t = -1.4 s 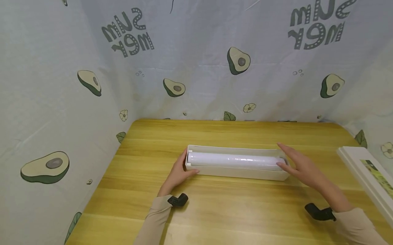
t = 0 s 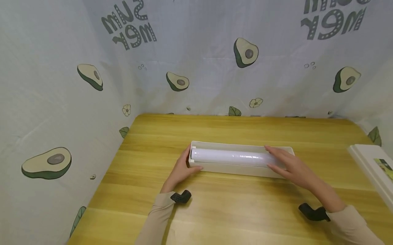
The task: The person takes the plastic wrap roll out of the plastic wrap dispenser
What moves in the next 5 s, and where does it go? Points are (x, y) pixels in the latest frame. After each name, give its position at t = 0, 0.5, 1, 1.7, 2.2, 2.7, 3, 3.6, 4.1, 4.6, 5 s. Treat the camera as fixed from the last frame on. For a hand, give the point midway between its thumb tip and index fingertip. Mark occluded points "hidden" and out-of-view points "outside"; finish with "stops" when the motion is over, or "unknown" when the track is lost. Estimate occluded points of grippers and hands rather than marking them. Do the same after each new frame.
white plastic wrap roll: (239, 157) (239, 157) (239, 157) (240, 158) (240, 158) (241, 155) (241, 153) (244, 150) (247, 149) (252, 148) (257, 149)
right hand: (275, 158) (267, 156) (264, 158) (262, 159) (262, 160) (264, 157) (267, 156) (274, 157) (277, 156) (284, 156) (289, 158)

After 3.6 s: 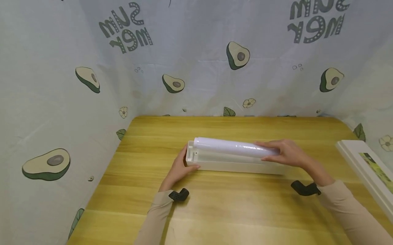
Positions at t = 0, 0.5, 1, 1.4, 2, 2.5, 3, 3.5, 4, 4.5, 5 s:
white plastic wrap roll: (239, 148) (242, 147) (246, 145) (250, 146) (255, 146) (258, 146) (262, 146) (264, 146) (266, 146) (270, 147) (272, 147)
right hand: (267, 153) (270, 152) (275, 152) (280, 153) (285, 154) (289, 154) (292, 156) (294, 156) (298, 157) (302, 158) (304, 158)

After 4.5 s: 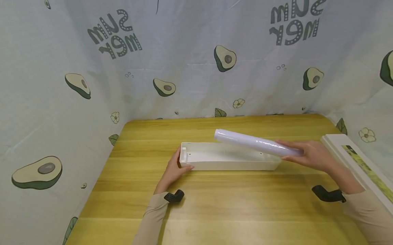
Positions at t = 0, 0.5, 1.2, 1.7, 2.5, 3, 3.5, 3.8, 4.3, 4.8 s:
white plastic wrap roll: (259, 144) (260, 143) (265, 144) (268, 144) (272, 145) (275, 144) (278, 144) (281, 144) (282, 144) (285, 144)
right hand: (289, 152) (290, 152) (295, 153) (298, 153) (302, 155) (306, 155) (310, 156) (312, 156) (314, 157) (316, 157)

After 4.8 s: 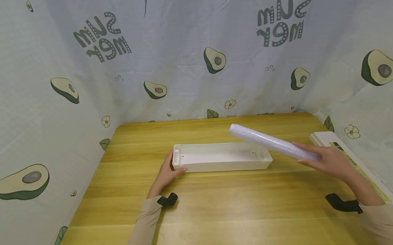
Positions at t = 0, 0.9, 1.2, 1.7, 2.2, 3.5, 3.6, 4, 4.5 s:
white plastic wrap roll: (274, 143) (282, 144) (284, 145) (291, 147) (294, 147) (303, 151) (303, 151) (304, 151) (306, 154)
right hand: (304, 154) (313, 156) (317, 157) (322, 159) (325, 159) (334, 165) (335, 166) (334, 167) (336, 169)

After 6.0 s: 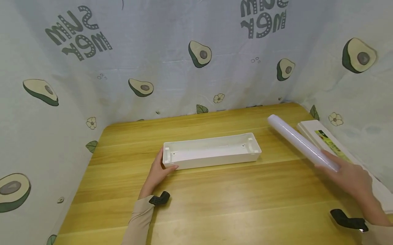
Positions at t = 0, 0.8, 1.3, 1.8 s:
white plastic wrap roll: (302, 144) (307, 143) (308, 145) (310, 146)
right hand: (330, 159) (335, 160) (336, 161) (338, 163)

